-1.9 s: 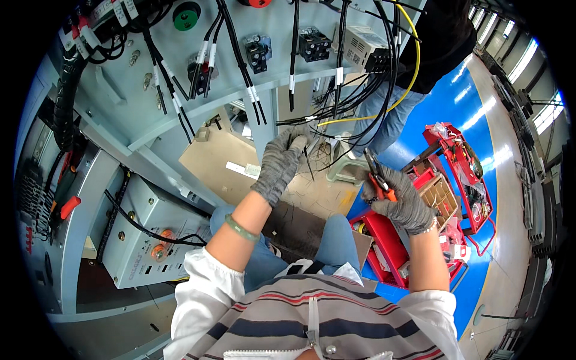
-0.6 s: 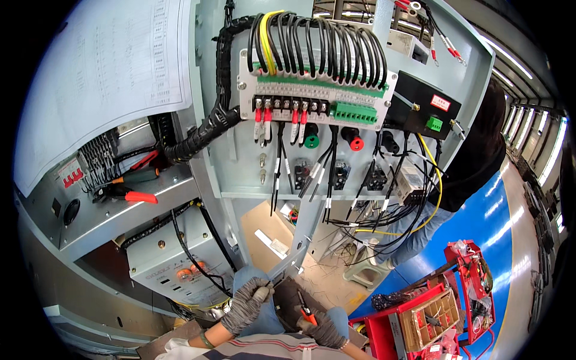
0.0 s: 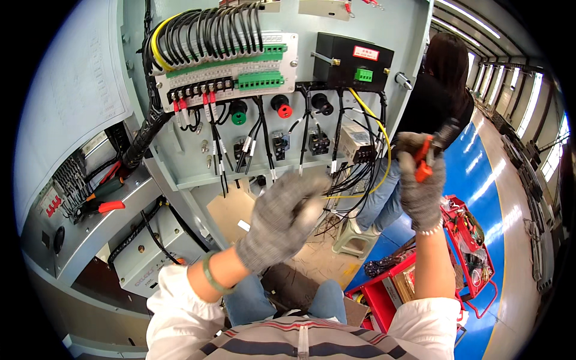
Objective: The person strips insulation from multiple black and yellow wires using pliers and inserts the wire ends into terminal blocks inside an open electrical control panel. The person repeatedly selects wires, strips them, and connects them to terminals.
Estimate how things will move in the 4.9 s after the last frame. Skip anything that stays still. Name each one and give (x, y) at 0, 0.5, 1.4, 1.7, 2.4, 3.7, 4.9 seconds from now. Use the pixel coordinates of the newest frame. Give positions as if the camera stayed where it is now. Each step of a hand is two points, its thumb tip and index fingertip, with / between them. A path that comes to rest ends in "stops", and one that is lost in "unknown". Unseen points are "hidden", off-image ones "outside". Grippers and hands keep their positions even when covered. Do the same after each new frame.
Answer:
orange-handled wire strippers: (432, 151) (425, 117) (369, 43) (343, 43) (355, 42) (365, 32) (389, 101)
yellow wire: (388, 144) (396, 127) (370, 80) (360, 78) (364, 82) (367, 81) (397, 99)
left hand: (312, 201)/(319, 184) (350, 133)/(346, 108) (361, 114)/(357, 104) (363, 104)/(360, 94) (362, 109)/(358, 98) (364, 101)/(359, 94) (369, 97)/(369, 96)
right hand: (403, 156)/(408, 143) (395, 135)/(404, 123) (380, 68)/(378, 27) (369, 65)/(363, 37) (360, 56)/(345, 30) (364, 59)/(364, 23) (397, 124)/(393, 84)

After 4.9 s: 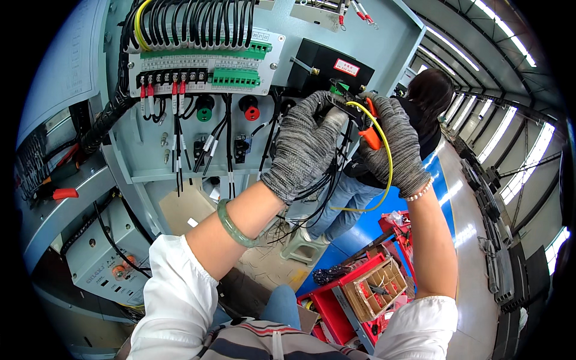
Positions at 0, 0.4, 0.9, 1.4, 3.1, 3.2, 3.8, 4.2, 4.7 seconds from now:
orange-handled wire strippers: (360, 117) (389, 127) (368, 190) (343, 200) (310, 307) (312, 306) (308, 315) (328, 309) (352, 246)
yellow wire: (371, 117) (347, 111) (341, 114) stops
bunch of long black wires: (328, 198) (328, 198) (328, 198) (319, 211) (301, 284) (304, 285) (302, 293) (306, 292) (308, 277)
left hand: (342, 111)/(342, 109) (345, 120)/(342, 116) (312, 183)/(320, 173) (314, 230)/(307, 204) (290, 279)/(294, 258) (288, 288)/(291, 267) (282, 318)/(280, 327) (282, 325)/(281, 329) (283, 327)/(289, 326)
right hand: (364, 140)/(367, 101) (368, 149)/(367, 133) (348, 208)/(348, 190) (329, 221)/(327, 197) (304, 328)/(293, 302) (303, 327)/(294, 301) (304, 337)/(288, 309) (323, 333)/(303, 303) (331, 248)/(320, 239)

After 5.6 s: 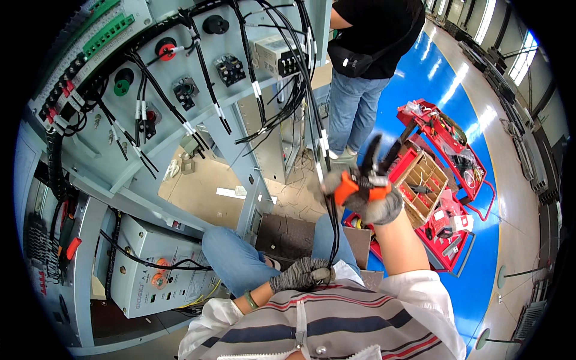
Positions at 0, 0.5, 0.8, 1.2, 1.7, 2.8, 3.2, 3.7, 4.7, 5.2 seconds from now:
orange-handled wire strippers: (369, 178) (366, 160) (366, 166) (367, 157) (362, 135) (373, 147) (376, 168) (357, 120) (357, 131) (351, 27)
bunch of long black wires: (332, 214) (335, 197) (332, 200) (319, 194) (311, 172) (310, 170) (313, 174) (321, 163) (326, 152) (349, 124)
left hand: (328, 273)/(327, 278) (327, 269)/(331, 261) (339, 250)/(338, 230) (331, 236)/(332, 223) (311, 193)/(310, 182) (320, 175)/(320, 167) (324, 186)/(329, 188) (327, 185)/(329, 189) (324, 185)/(323, 174) (355, 178)/(341, 170)
right hand: (367, 212)/(328, 190) (383, 201)/(328, 158) (379, 212)/(328, 161) (379, 202)/(331, 152) (366, 180)/(329, 137) (356, 193)/(334, 130) (364, 210)/(341, 157) (359, 167)/(320, 116) (350, 177)/(321, 129) (360, 62)/(312, 35)

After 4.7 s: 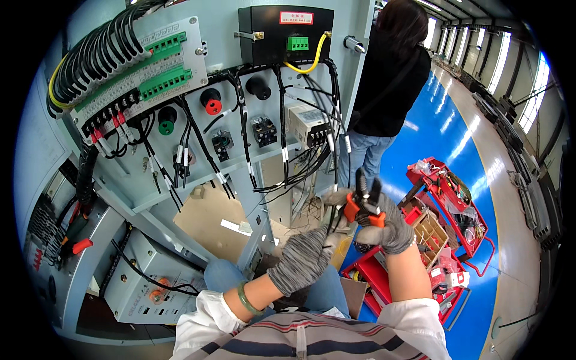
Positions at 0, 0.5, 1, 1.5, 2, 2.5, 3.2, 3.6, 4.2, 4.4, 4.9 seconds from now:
orange-handled wire strippers: (365, 203) (374, 112) (393, 139) (415, 98) (421, 92) (418, 100) (412, 94) (372, 121) (365, 134) (376, 128) (351, 135)
yellow wire: (311, 68) (311, 68) (311, 68) (321, 70) (310, 66) (285, 90) (307, 83) (300, 79) (297, 76) (312, 89) (306, 89)
bunch of long black wires: (336, 216) (359, 196) (386, 205) (411, 170) (423, 174) (420, 183) (420, 198) (374, 191) (378, 208) (383, 208) (369, 213)
left hand: (330, 242)/(330, 232) (358, 240)/(347, 232) (304, 131)/(298, 105) (314, 66)/(314, 83) (303, 58)/(308, 70) (299, 86)/(296, 86) (322, 83)/(331, 94) (325, 87)/(327, 104) (323, 76)/(320, 87) (312, 69)/(315, 89) (311, 74)/(317, 105)
right hand: (354, 243)/(335, 197) (377, 150)/(340, 112) (394, 178)/(359, 141) (423, 126)/(385, 96) (427, 129)/(388, 93) (411, 139)/(381, 102) (394, 143)/(373, 104) (362, 165)/(353, 121) (369, 164)/(351, 131) (374, 162)/(358, 127) (356, 171)/(343, 139)

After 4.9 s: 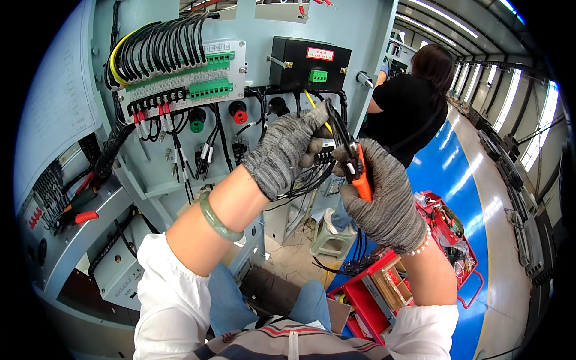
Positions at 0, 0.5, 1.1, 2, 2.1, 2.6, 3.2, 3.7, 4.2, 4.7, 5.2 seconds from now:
orange-handled wire strippers: (352, 157) (332, 161) (356, 150) (367, 100) (362, 93) (340, 84) (382, 151) (359, 143) (356, 142) (352, 144) (348, 149)
yellow wire: (320, 114) (322, 110) (318, 110) (313, 105) (313, 103) (321, 110) stops
bunch of long black wires: (360, 225) (358, 236) (338, 212) (324, 201) (326, 198) (343, 191) (341, 204) (339, 203) (342, 202) (341, 206) (338, 208)
left hand: (325, 103)/(327, 129) (339, 108)/(339, 127) (336, 116)/(328, 132) (325, 115)/(327, 131) (323, 116)/(325, 131) (328, 116)/(322, 133) (336, 116)/(331, 129) (343, 115)/(339, 128) (341, 120)/(336, 131) (335, 122)/(330, 133) (322, 162)/(326, 167)
right hand: (352, 188)/(345, 160) (336, 198)/(338, 152) (353, 198)/(335, 156) (358, 133)/(337, 105) (356, 121)/(333, 101) (339, 122)/(325, 100) (407, 179)/(385, 144) (388, 169)/(369, 148) (388, 168)/(360, 144) (373, 163)/(362, 152) (374, 165)/(361, 156)

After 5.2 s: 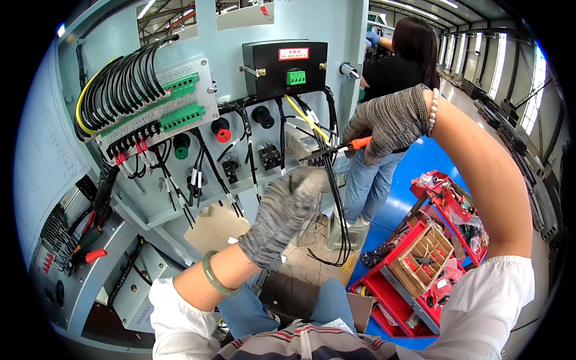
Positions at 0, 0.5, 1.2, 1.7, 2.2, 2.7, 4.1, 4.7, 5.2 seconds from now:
orange-handled wire strippers: (342, 148) (352, 141) (351, 149) (353, 153) (352, 276) (311, 283) (293, 297) (293, 304) (289, 304)
bunch of long black wires: (340, 211) (341, 208) (334, 215) (332, 216) (292, 286) (266, 322) outside hidden hidden
left hand: (316, 168)/(323, 171) (345, 156)/(351, 162) (338, 161)/(347, 167) (331, 168)/(343, 173) (217, 257)/(230, 283) (199, 292)/(207, 311) outside outside outside
right hand: (371, 162)/(357, 153) (381, 152)/(364, 137) (379, 170)/(363, 149) (379, 166)/(360, 145) (350, 289)/(341, 275) (315, 288)/(302, 280) (296, 305)/(286, 300) (291, 298)/(282, 303) (286, 304)/(276, 307)

